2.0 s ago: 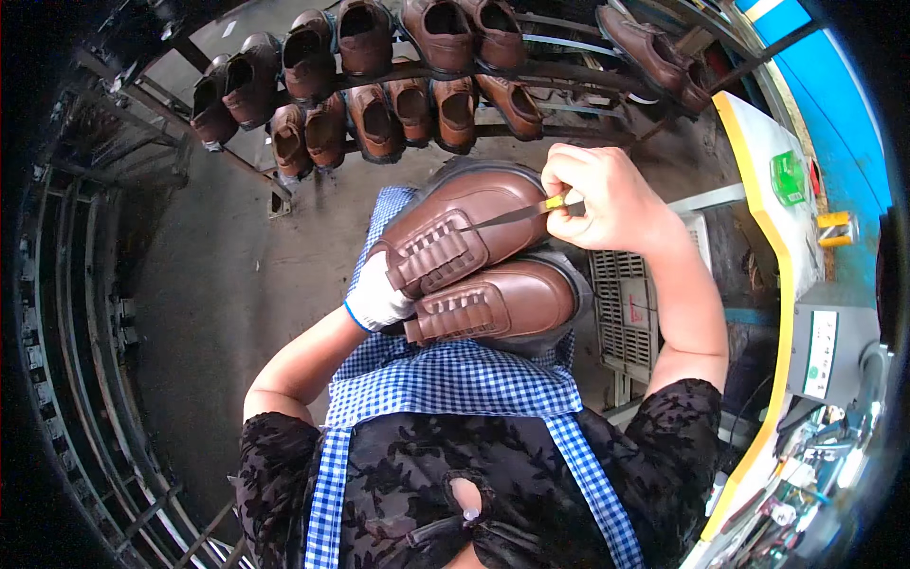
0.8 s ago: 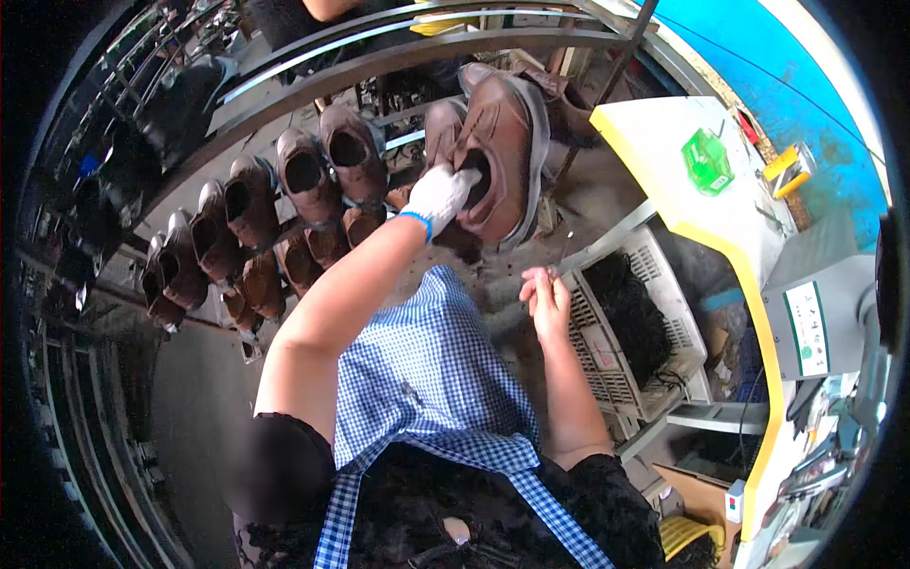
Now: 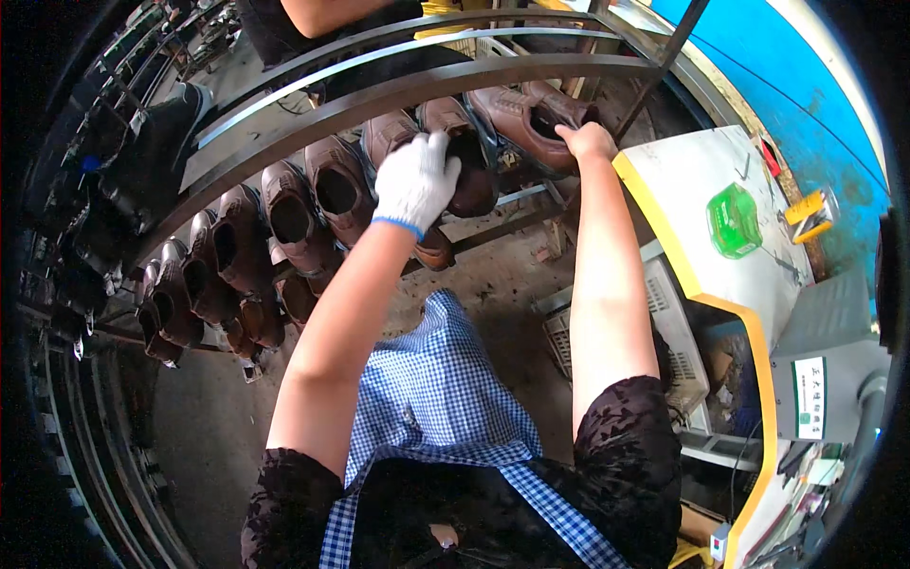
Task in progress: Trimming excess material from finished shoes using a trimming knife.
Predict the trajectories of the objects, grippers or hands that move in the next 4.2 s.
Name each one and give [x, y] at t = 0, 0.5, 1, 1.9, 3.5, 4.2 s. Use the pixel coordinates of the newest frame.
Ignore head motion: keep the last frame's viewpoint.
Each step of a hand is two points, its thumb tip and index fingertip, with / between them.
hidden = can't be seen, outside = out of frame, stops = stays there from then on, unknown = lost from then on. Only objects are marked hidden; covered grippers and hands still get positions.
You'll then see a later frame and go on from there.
yellow-handled trimming knife: hidden hidden hidden [412, 475] [384, 499] [379, 495]
brown leather shoe: [390, 145] [401, 170] stops
brown leather shoe: [520, 125] [525, 135] [479, 326] [326, 457] [321, 520] [329, 520]
brown leather shoe: [566, 111] [572, 128] [560, 308] [382, 516] stops
left hand: [455, 160]/[438, 139] [455, 279]/[457, 255] [435, 330]/[404, 275] [295, 420]/[290, 382] [354, 507]/[358, 462] [372, 499]/[368, 459]
right hand: [557, 132]/[582, 136] [565, 161]/[569, 156] [552, 364]/[556, 359] [412, 486]/[437, 478] [386, 482]/[367, 484] [389, 484]/[381, 477]

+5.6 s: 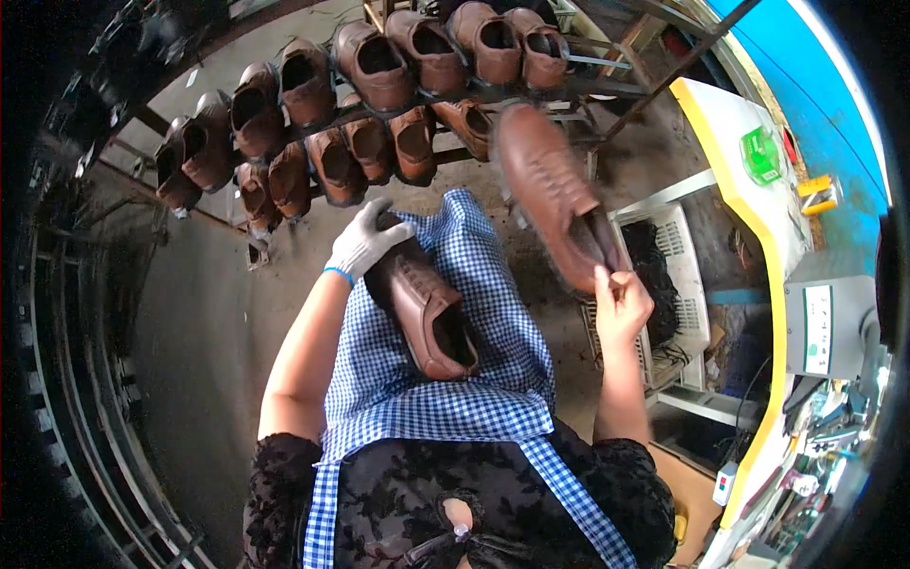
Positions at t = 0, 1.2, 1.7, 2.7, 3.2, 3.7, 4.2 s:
yellow-handled trimming knife: hidden [457, 255] [449, 307] [438, 268] [442, 267] stops
brown leather shoe: [555, 195] [571, 71] stops
brown leather shoe: [421, 303] [384, 317] [385, 341] [379, 330] stops
left hand: [409, 225]/[384, 198] [416, 290]/[410, 210] [437, 320]/[440, 246] [399, 310]/[384, 236] [399, 311]/[381, 238] [403, 315]/[389, 242] [405, 315]/[391, 242]
right hand: [597, 267]/[610, 282] [472, 237]/[431, 231] [467, 287]/[463, 275] [474, 285]/[436, 270] [490, 280]/[445, 271] [496, 283]/[455, 274] [488, 282]/[450, 273]

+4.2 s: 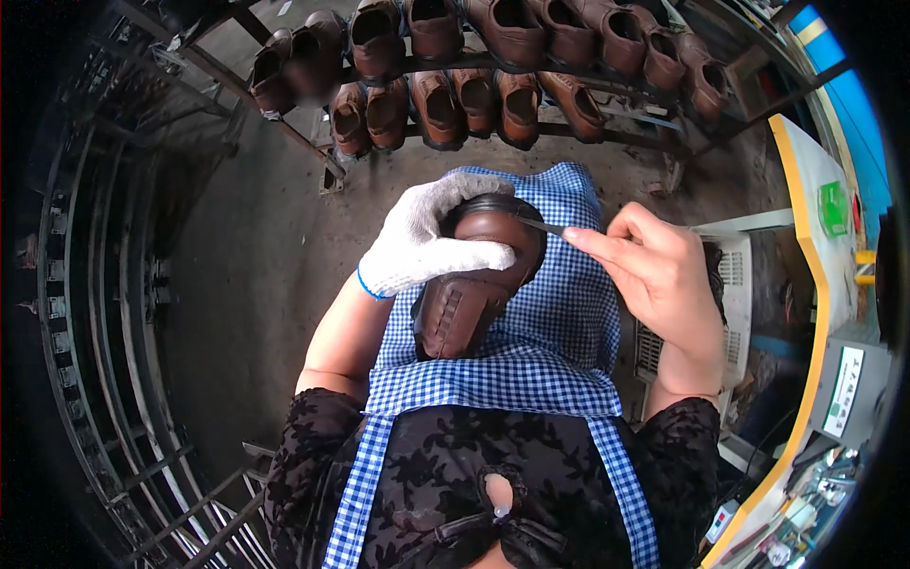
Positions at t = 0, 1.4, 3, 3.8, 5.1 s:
yellow-handled trimming knife: [563, 232] [565, 232] [583, 248] [535, 233] [564, 243]
brown leather shoe: [475, 279] [472, 281] [485, 296] [470, 283] hidden
left hand: [508, 267]/[502, 190] [507, 265]/[501, 195] [538, 299]/[541, 231] [507, 268]/[495, 204] unknown
right hand: [599, 253]/[571, 233] [601, 257]/[570, 235] [590, 253]/[594, 238] [564, 256]/[540, 230] [599, 266]/[575, 240]

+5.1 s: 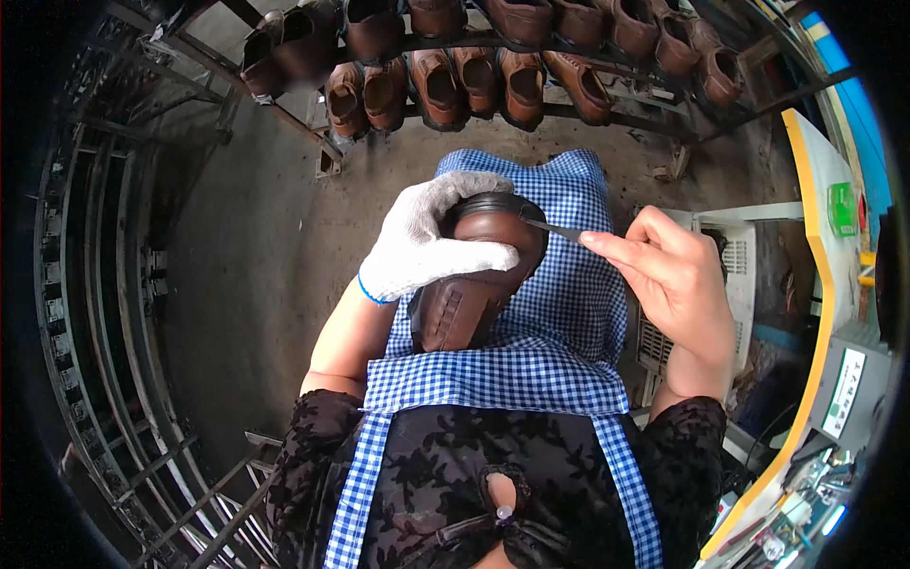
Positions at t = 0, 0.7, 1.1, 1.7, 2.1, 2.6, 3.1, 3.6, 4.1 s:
brown leather shoe: hidden [477, 278] [472, 275] [437, 207] [619, 157] [794, 192] [758, 75] [757, 63] [757, 63]
right hand: [610, 259]/[586, 232] [599, 249]/[573, 226] [606, 262]/[585, 237] [539, 302]/[552, 259] [590, 278]/[609, 276] [720, 227]/[722, 241] [734, 108]/[739, 113] [706, 115]/[738, 115] [710, 139]/[707, 143]

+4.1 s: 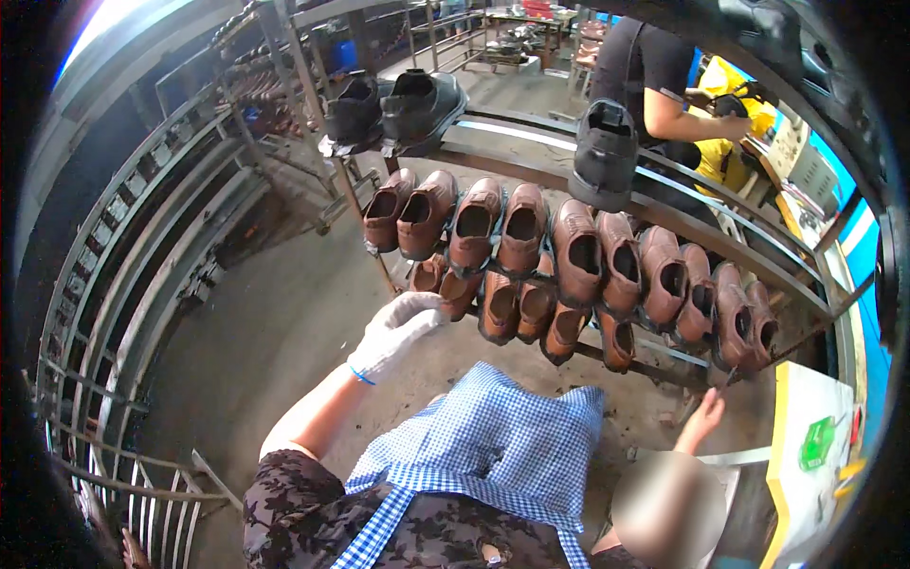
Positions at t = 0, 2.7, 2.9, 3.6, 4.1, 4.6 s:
yellow-handled trimming knife: hidden [726, 538] [676, 536] [497, 487] [494, 471] [483, 500]
black leather shoe: hidden [685, 375] [473, 415] [416, 397] [427, 458] [420, 482]
left hand: [438, 316]/[442, 305] [460, 386]/[495, 369] [430, 359]/[453, 329] [399, 343]/[409, 315] [454, 454]/[481, 410] [468, 498]/[499, 459]
right hand: [713, 392]/[711, 396] [717, 506]/[729, 479] [530, 503]/[554, 498] [477, 482]/[478, 473] [500, 454]/[489, 438] [502, 504]/[505, 492]

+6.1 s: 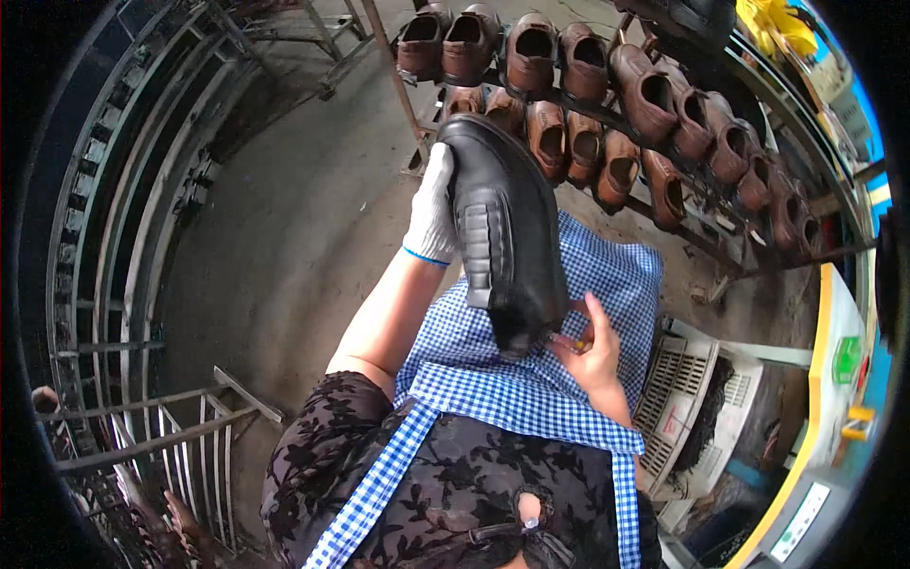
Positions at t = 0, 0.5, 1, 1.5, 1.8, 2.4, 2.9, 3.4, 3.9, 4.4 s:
yellow-handled trimming knife: [574, 343] [614, 326] [644, 265] [591, 294] [563, 288] [594, 284] [622, 299] [664, 269] [680, 298] hidden
black leather shoe: [505, 230] [541, 247] [556, 245] [537, 245] [528, 236] [538, 244] [548, 224] [574, 230] [593, 237] [549, 186]
left hand: [441, 147]/[480, 144] [449, 181]/[460, 167] [466, 228]/[477, 231] [559, 267]/[563, 250] [565, 275]/[558, 262] [561, 279]/[554, 262] [544, 234]/[547, 215] [480, 165]/[481, 151] [487, 196]/[494, 187] [538, 207]/[532, 179]
right hand: [549, 339]/[588, 293] [570, 331]/[624, 261] [587, 287]/[621, 240] [571, 278]/[579, 249] [583, 280]/[585, 253] [570, 269]/[594, 264] [583, 308]/[593, 274] [630, 264]/[641, 247] [649, 285]/[674, 249] [573, 285]/[634, 210]

